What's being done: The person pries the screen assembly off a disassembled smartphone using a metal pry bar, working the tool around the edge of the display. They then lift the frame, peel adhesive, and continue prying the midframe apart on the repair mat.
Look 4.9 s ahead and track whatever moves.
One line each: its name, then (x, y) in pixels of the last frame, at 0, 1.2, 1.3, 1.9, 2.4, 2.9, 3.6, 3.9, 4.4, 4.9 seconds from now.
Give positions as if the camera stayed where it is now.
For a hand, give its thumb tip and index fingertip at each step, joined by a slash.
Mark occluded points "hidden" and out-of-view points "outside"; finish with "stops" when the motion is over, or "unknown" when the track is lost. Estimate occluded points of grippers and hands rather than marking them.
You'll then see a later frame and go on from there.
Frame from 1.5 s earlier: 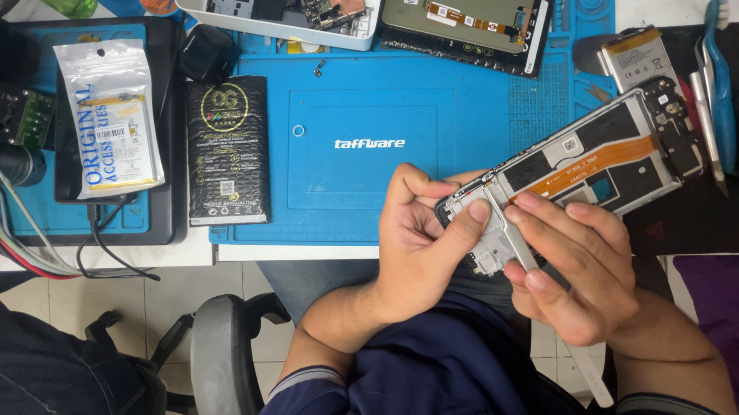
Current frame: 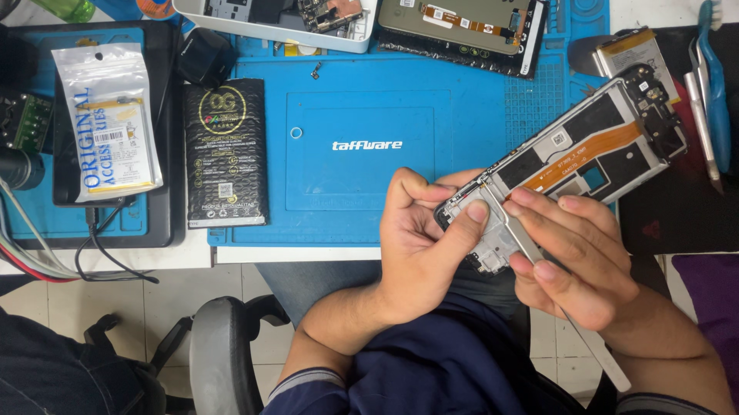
smartphone midframe with orange ribbon cable: (563, 168) (519, 207) (514, 211) (521, 201) (520, 205) (522, 205) (523, 213) (520, 210) (519, 207) (522, 204)
long metal pry tool: (557, 288) (713, 230) (704, 233) (596, 197) (587, 188) (570, 196) (586, 181) (568, 178) (568, 200) (579, 174)
left hand: (473, 209)/(445, 193) (482, 212)/(479, 192) (482, 211)/(482, 190) (489, 197)/(489, 183) (490, 212)/(495, 204) (495, 213)/(499, 208) (490, 230)/(511, 217) (490, 226)/(508, 209) (501, 222)/(507, 212) (497, 215)/(503, 207)
right hand: (514, 247)/(545, 252) (728, 234)/(660, 207) (630, 225)/(614, 194) (528, 195)/(537, 176) (535, 204)/(545, 192) (537, 203)/(546, 179) (536, 212)/(544, 201) (535, 209)/(542, 205) (532, 204)/(536, 192) (542, 183)/(548, 165)

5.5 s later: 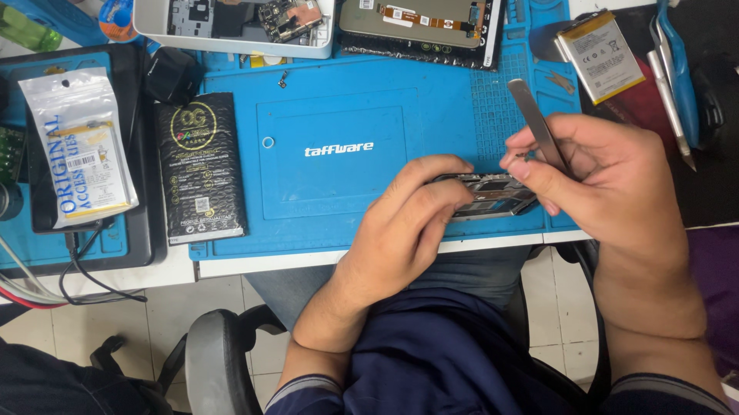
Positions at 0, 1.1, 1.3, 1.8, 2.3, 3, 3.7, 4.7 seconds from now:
smartphone midframe with orange ribbon cable: (491, 194) (484, 200) (484, 199) (483, 200) (480, 200) (474, 202) (480, 203) (481, 205)
long metal pry tool: (540, 133) (556, 135) (568, 123) (649, 95) (584, 175) (586, 165) (602, 188) (572, 200)
tiny adhesive strip: hidden (499, 173) (511, 164) (562, 150) (505, 191) (501, 191) (502, 202) (482, 202)
left hand: (459, 201)/(467, 189) (438, 212)/(477, 184) (434, 209)/(477, 182) (432, 200)/(455, 182) (452, 214)/(457, 193) (423, 196)/(427, 184) (455, 204)/(451, 189) (469, 213)/(460, 203)
right hand: (519, 165)/(513, 139) (521, 165)/(528, 141) (532, 153)/(542, 132) (574, 134)/(595, 111) (517, 178)/(539, 165) (517, 182)/(537, 167) (518, 189)/(532, 183) (495, 199)/(509, 188)

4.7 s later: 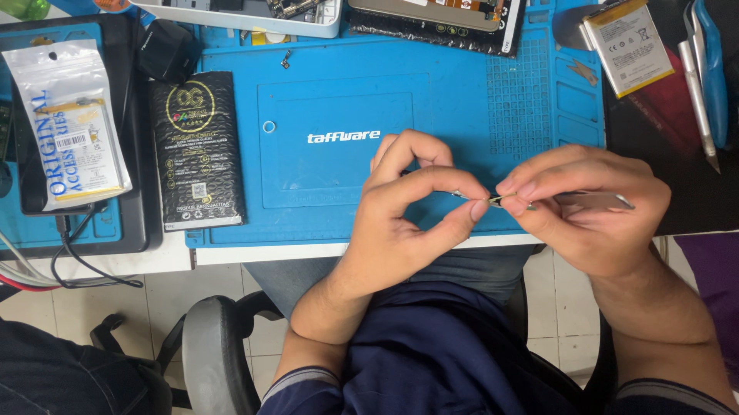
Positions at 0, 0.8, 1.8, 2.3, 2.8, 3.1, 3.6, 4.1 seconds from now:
smartphone midframe with orange ribbon cable: (492, 199) (487, 194) (461, 171) (403, 163) (403, 163) (404, 163) (332, 170) (415, 189)
long metal pry tool: (595, 202) (610, 135) (550, 94) (541, 99) (527, 106) (527, 106) (590, 54) (558, 219)
tiny adhesive strip: (497, 199) (508, 178) hidden hidden hidden hidden hidden hidden
left hand: (482, 211)/(473, 200) (427, 163)/(430, 195) (417, 144)/(411, 159) (253, 106)/(257, 124) (218, 212)/(204, 177) (351, 230)/(334, 139) (274, 143)/(275, 98) (348, 162)/(348, 142)
right hand: (509, 196)/(527, 185) (523, 170)/(557, 146) (534, 123)/(546, 97) (529, 130)/(532, 104) (520, 136)/(522, 111) (516, 141)/(519, 113) (573, 85)/(569, 97) (485, 217)/(515, 190)

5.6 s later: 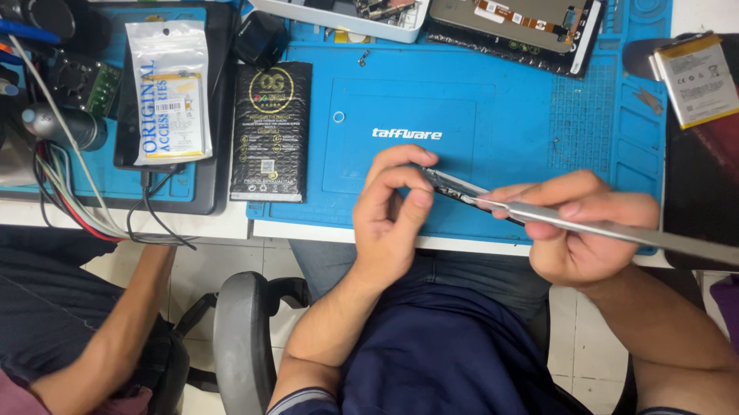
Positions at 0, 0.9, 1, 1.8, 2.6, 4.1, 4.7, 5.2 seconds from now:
long metal pry tool: (612, 231) (615, 259) (617, 267) (617, 262) (607, 257) (577, 261) (561, 261) (601, 251)
left hand: (431, 196)/(429, 196) (446, 188)/(435, 166) (448, 191)/(437, 168) (446, 191)/(439, 170) (439, 189)/(438, 179) (437, 187)/(438, 176) (438, 188)/(439, 175) (445, 185)/(436, 141)
right hand: (531, 217)/(571, 201) (527, 236)/(544, 218) (531, 241)/(551, 223) (532, 240)/(545, 218) (523, 235)/(550, 216) (508, 238)/(540, 226) (495, 236)/(536, 230) (552, 250)/(579, 217)

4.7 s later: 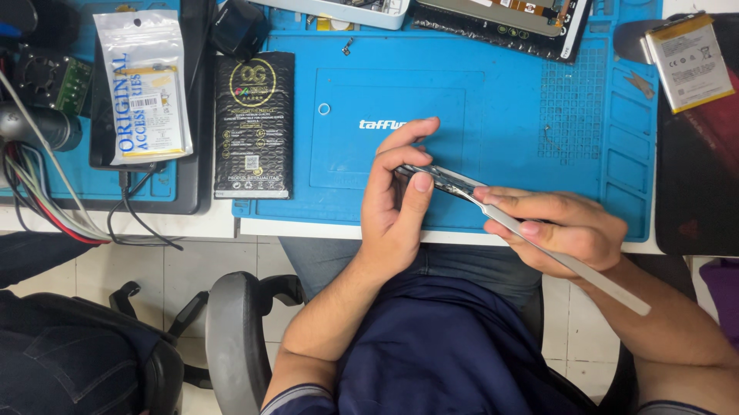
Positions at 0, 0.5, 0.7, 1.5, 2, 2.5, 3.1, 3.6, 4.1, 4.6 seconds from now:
smartphone midframe with orange ribbon cable: (468, 189) (474, 191) (473, 189) (543, 270) (547, 284) (530, 293) (522, 302) (524, 302) (519, 307) (512, 308)
long metal pry tool: (554, 250) (594, 239) (613, 249) outside (723, 277) (709, 232) (699, 241) (699, 262) (697, 258) (690, 256)
left hand: (427, 178)/(427, 165) (435, 175)/(424, 130) (433, 171)/(397, 112) (507, 254)/(541, 199) (510, 270)/(549, 222) (509, 276)/(555, 231) (505, 280)/(549, 237) (504, 283)/(550, 241) (503, 286)/(551, 246) (494, 287)/(544, 248)
right hand: (487, 227)/(528, 219) (544, 239)/(572, 205) (556, 244)/(583, 208) (707, 254)/(737, 209) (657, 268)/(698, 239) (641, 244)/(672, 212) (648, 260)/(668, 223) (641, 270)/(669, 233) (644, 269)/(671, 232) (644, 275)/(665, 235)

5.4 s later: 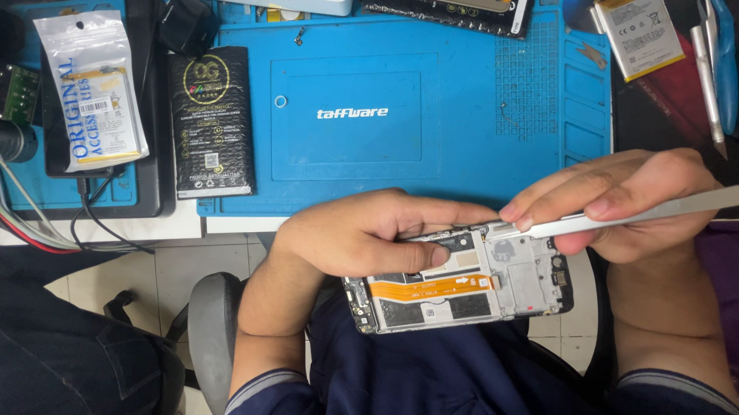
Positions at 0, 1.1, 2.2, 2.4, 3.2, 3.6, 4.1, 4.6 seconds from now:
smartphone midframe with orange ribbon cable: (457, 278) (457, 280) (457, 281) (457, 280) (447, 258) (475, 236) (475, 257) (469, 259)
long metal pry tool: (618, 217) (615, 210) (615, 209) (618, 206) (604, 195) (594, 246) (587, 263) (591, 252)
left hand: (445, 257)/(494, 216) (443, 256)/(495, 219) (446, 259)/(496, 217) (448, 260)/(497, 218) (437, 239)/(482, 197) (447, 239)/(470, 183) (447, 270)/(466, 203) (429, 230)/(474, 195)
right hand: (588, 231)/(598, 193) (572, 230)/(593, 188) (572, 229)/(593, 189) (571, 228)/(591, 189) (588, 206)/(577, 182) (571, 260)/(552, 205) (556, 283)/(527, 243) (549, 270)/(521, 232)

